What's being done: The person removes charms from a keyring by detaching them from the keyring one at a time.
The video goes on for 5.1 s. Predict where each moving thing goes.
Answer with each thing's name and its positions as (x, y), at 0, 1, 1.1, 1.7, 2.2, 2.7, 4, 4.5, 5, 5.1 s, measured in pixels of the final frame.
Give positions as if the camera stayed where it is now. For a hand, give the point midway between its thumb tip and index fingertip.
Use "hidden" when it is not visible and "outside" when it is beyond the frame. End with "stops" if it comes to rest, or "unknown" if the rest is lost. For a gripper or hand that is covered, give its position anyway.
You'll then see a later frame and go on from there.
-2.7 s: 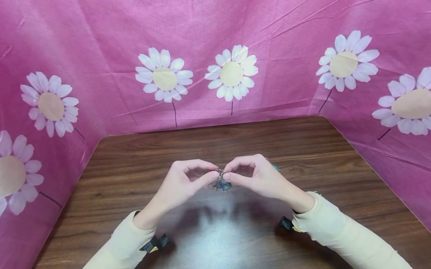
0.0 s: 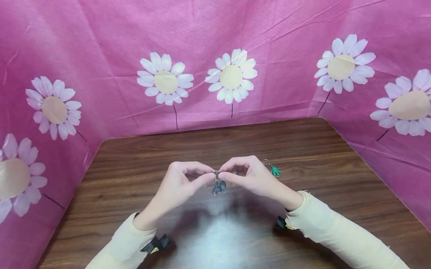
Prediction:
silver key on keyring: (216, 181) (216, 172) (215, 171) (212, 171) (211, 173) (212, 180) (214, 174) stops
green figure charm: (222, 185) (223, 179) (221, 178) (226, 190) (232, 177) (238, 179) hidden hidden hidden hidden
blue figure charm: (215, 190) (214, 181) (214, 181) (219, 177) (216, 182) (212, 191) (215, 185) (219, 183) stops
left hand: (219, 177) (218, 169) (217, 167) (212, 164) (214, 168) (216, 177) (215, 170) stops
right hand: (224, 178) (224, 171) (224, 170) (225, 172) (231, 167) (239, 168) (223, 185) (219, 186) (224, 179) (224, 181)

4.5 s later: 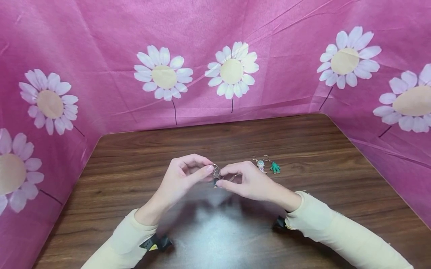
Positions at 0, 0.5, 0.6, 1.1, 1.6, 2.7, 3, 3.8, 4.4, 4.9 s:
silver key on keyring: (215, 173) (216, 171) (216, 171) (217, 176) (216, 177) (217, 174) (219, 173) (223, 181) (225, 186) (226, 183)
blue figure charm: (219, 182) (223, 180) (222, 183) (225, 184) (224, 178) (235, 183) (235, 183) (244, 186) (239, 193) (239, 189)
left hand: (216, 169) (215, 170) (216, 171) (217, 173) (218, 176) (220, 179) (221, 176) (227, 176) (228, 183) (228, 185)
right hand: (220, 184) (225, 177) (225, 180) (227, 183) (228, 177) (227, 175) (228, 173) (232, 178) (231, 185) (234, 180)

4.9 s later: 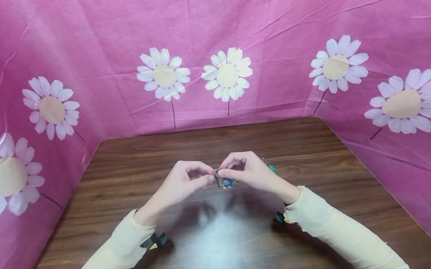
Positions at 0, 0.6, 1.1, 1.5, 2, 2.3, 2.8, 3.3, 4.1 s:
silver key on keyring: (216, 177) (215, 175) (215, 175) (213, 175) (211, 174) (210, 172) (209, 169) (207, 164) (206, 167)
blue figure charm: (228, 183) (224, 185) (224, 183) (222, 187) (220, 184) (214, 185) (215, 181) (211, 169) (208, 170)
left hand: (218, 179) (216, 175) (216, 173) (214, 171) (215, 171) (214, 172) (210, 170) (208, 167) (207, 160)
right hand: (223, 174) (221, 177) (221, 175) (220, 179) (218, 176) (217, 174) (217, 170) (216, 163) (212, 163)

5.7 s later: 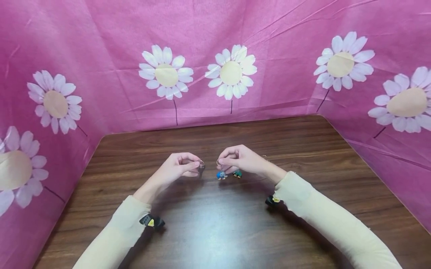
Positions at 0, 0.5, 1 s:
silver key on keyring: (201, 167) (200, 176) (199, 177)

